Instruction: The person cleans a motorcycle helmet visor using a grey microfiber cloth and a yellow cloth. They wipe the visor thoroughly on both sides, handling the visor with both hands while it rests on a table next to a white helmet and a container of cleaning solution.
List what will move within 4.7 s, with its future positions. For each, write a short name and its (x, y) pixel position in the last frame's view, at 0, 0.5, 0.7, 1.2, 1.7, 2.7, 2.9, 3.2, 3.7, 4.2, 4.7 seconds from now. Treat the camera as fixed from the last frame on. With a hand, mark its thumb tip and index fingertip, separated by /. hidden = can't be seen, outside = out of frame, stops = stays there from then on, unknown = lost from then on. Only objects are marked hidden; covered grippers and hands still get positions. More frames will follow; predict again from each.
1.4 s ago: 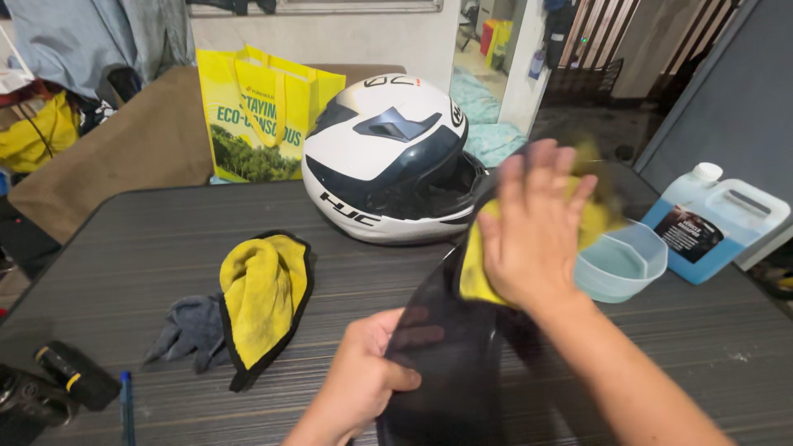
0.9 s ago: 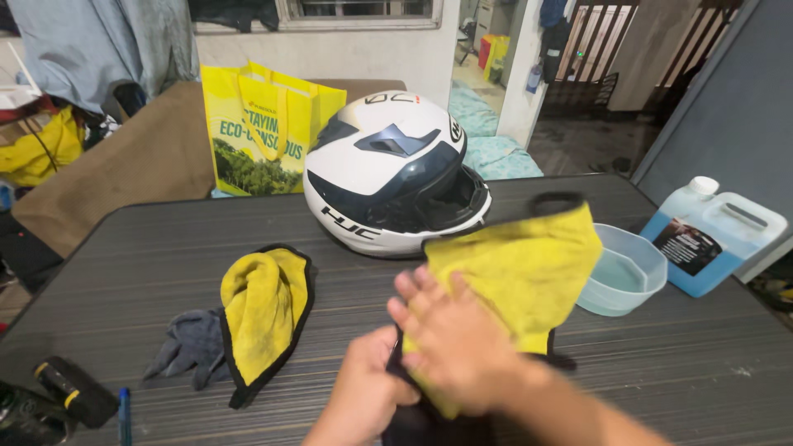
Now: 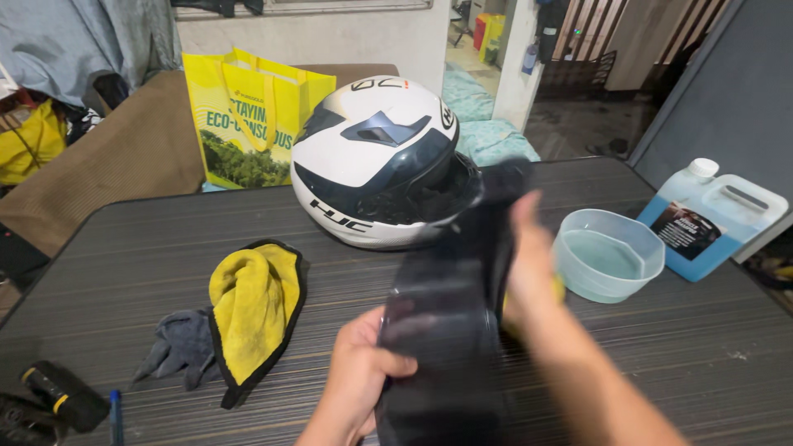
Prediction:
tinted helmet visor: (446, 316) (447, 307) (428, 293) (375, 262) (437, 279) (443, 306) (443, 300) (408, 280) (435, 273) (465, 276) (445, 282)
yellow and grey microfiber cloth: (527, 304) (504, 293) (483, 334) (547, 358) (567, 314) (529, 352) (516, 346) (523, 382) (528, 276) (448, 356) (471, 361)
left hand: (406, 369)/(419, 309) (411, 346)/(419, 286) (393, 307)/(381, 247) (308, 259)/(268, 225) (394, 343)/(320, 289) (409, 323)/(424, 300) (409, 307)/(423, 284) (375, 290)/(383, 263) (413, 320)/(431, 291) (406, 302)/(425, 280) (398, 281)/(420, 272)
right hand: (525, 205)/(486, 217) (482, 247)/(470, 229) (457, 321)/(445, 308) (522, 347)/(514, 338) (582, 218)/(581, 215) (484, 289)/(484, 291) (488, 267)/(477, 267) (520, 330)/(500, 325) (428, 276)/(424, 239) (432, 319)/(418, 276) (428, 354)/(413, 302)

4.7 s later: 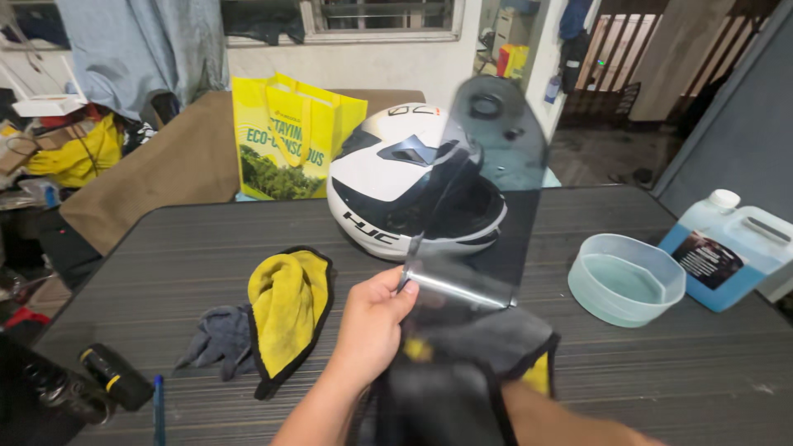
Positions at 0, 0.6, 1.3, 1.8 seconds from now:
tinted helmet visor: (461, 285) (449, 257) (443, 256) (465, 277)
yellow and grey microfiber cloth: (483, 359) (490, 338) (486, 343) (509, 338)
left hand: (418, 282)/(438, 275) (410, 271)/(424, 253) (401, 255)/(404, 224) (385, 271)/(396, 254)
right hand: (443, 352)/(431, 303) (475, 373)/(448, 336) (490, 336)/(462, 328) (509, 294)/(493, 279)

